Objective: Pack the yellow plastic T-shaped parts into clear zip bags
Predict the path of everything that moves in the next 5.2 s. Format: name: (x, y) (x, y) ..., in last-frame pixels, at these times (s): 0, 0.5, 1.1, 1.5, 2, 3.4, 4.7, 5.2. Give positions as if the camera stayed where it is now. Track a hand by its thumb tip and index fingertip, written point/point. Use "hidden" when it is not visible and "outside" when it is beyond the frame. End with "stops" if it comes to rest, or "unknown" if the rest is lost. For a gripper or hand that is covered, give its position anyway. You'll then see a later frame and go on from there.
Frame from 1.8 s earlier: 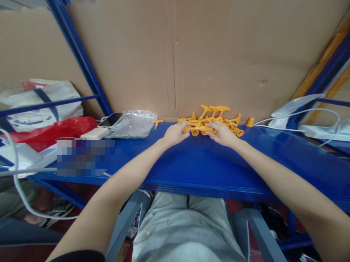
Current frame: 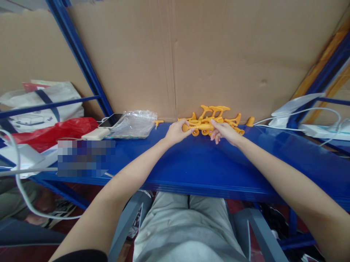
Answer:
yellow T-shaped part: (198, 127) (198, 128) (198, 128) (197, 127) (197, 127) (209, 128) hidden (210, 131)
yellow T-handle with metal screw: (158, 122) (158, 122) (158, 122) (158, 122) (158, 122) (160, 123) (174, 130) (170, 131)
left hand: (193, 129)/(187, 127) (193, 129)/(187, 127) (193, 129)/(188, 126) (191, 128)/(187, 125) (192, 129)/(187, 125) (165, 130)/(162, 129) (175, 131)/(177, 133) (168, 135)/(173, 131)
right hand: (209, 119)/(209, 132) (207, 121)/(209, 132) (206, 123)/(208, 131) (205, 129)/(206, 127) (206, 122)/(210, 131) (209, 128)/(209, 120) (205, 128)/(202, 125) (248, 115)/(248, 114)

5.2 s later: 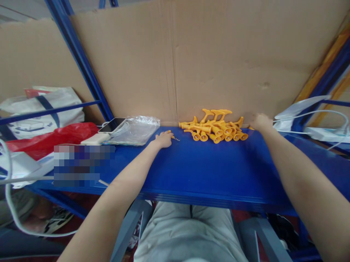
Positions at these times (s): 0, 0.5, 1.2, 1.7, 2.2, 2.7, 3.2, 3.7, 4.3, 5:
yellow T-handle with metal screw: (172, 135) (171, 136) (171, 135) (171, 135) (171, 136) (172, 136) (171, 136) (174, 133) (183, 132) (184, 133)
yellow flared plastic sleeve: (252, 127) (252, 128) (251, 129) (251, 127) (252, 130) (252, 133) (250, 133) (245, 117) (210, 131) (207, 133)
left hand: (169, 140)/(175, 135) (169, 139)/(174, 135) (169, 139)/(173, 135) (169, 139)/(173, 135) (169, 139)/(173, 135) (169, 139)/(174, 135) (166, 138)/(171, 133) (169, 136)/(171, 133) (179, 135)/(182, 132) (181, 135)/(183, 132)

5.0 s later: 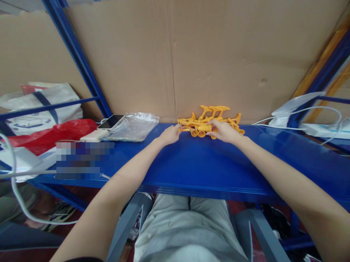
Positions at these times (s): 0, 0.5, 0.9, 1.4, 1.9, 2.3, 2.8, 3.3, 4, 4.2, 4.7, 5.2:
left hand: (179, 132)/(181, 129) (186, 131)/(187, 128) stops
right hand: (206, 133)/(205, 125) (205, 132)/(204, 125) (204, 128)/(204, 126) (203, 130)/(205, 126) (204, 122)/(204, 131) (204, 124)/(206, 132) (203, 129)/(204, 127) (204, 131)/(204, 126) (203, 127)/(204, 130) (203, 130)/(204, 129) (203, 122)/(206, 132) (204, 122)/(205, 132)

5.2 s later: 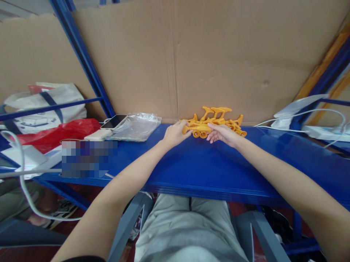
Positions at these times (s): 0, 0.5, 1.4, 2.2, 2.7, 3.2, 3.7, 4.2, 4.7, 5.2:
yellow T-handle with metal screw: (189, 128) (189, 128) (211, 117) stops
yellow flared plastic sleeve: (203, 127) (205, 127) (220, 119) stops
clear zip bag with colorful header: (137, 127) (137, 127) (137, 127) (137, 127) (137, 127) (137, 127) (137, 126) (140, 126) (171, 128) (172, 128)
left hand: (190, 131)/(188, 126) (191, 132)/(189, 124) (188, 137)/(190, 133) (172, 132)/(168, 125) (142, 135)/(131, 129) (137, 131)/(127, 128) (157, 128)/(151, 123) (148, 129)/(147, 128) (173, 133)/(175, 135) (178, 137)/(182, 131)
right hand: (206, 123)/(207, 133) (208, 123)/(206, 128) (219, 125)/(218, 119) (220, 130)/(217, 121) (220, 130)/(218, 121) (220, 130)/(218, 121) (219, 130)/(217, 121) (219, 130)/(217, 121) stops

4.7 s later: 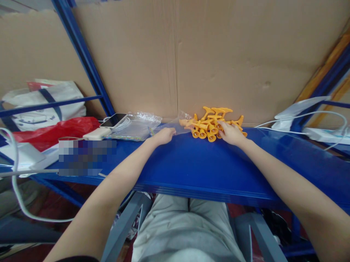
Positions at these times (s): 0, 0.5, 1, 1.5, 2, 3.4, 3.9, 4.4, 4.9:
clear zip bag with colorful header: (171, 127) (172, 128) (174, 132) (179, 131) (184, 131) (169, 135) (172, 136) (172, 134) (170, 134)
yellow T-shaped part: (198, 126) (198, 126) (198, 126) (198, 126) (198, 126) (203, 127) (206, 117) (204, 124) (201, 129)
left hand: (173, 132)/(175, 135) (177, 137)/(182, 131) (187, 139)/(195, 129) (197, 138)/(202, 133) (202, 138)/(207, 132) (191, 132)/(182, 134) (195, 135)/(184, 135) (191, 138)/(190, 142) (193, 136)/(190, 140)
right hand: (219, 130)/(217, 122) (219, 130)/(216, 123) (219, 130)/(216, 124) (222, 128)/(218, 124) (228, 128)/(224, 123) (211, 129)/(210, 125) (213, 120)/(212, 116) (210, 125)/(208, 120) (206, 129)/(204, 125)

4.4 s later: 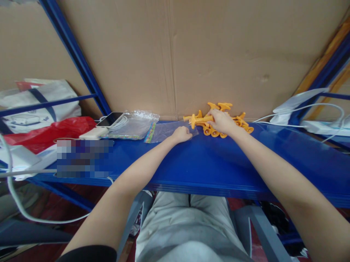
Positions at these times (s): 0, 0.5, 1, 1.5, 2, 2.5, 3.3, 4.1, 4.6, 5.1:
clear zip bag with colorful header: (170, 132) (168, 131) (172, 131) (179, 123) (183, 127) (185, 130) (185, 132) (174, 128) (173, 130) (172, 132)
yellow T-shaped part: (202, 120) (199, 125) (199, 127) (186, 123) (183, 128) (181, 128) (178, 132) (165, 130) (163, 132) (162, 134)
left hand: (190, 135)/(188, 139) (191, 133)/(188, 137) (194, 131)/(196, 129) (159, 110)/(159, 108) (163, 122)/(167, 121) (168, 125)/(172, 124) (173, 125)/(174, 127) (160, 124)/(160, 125) unknown
right hand: (209, 121)/(206, 116) (205, 126)/(203, 121) (198, 131)/(194, 129) (192, 128)/(194, 124) (193, 133)/(193, 128) (190, 133)/(189, 129) (189, 139)/(186, 133) (207, 120)/(206, 121) (213, 127)/(218, 121) (217, 124)/(217, 121)

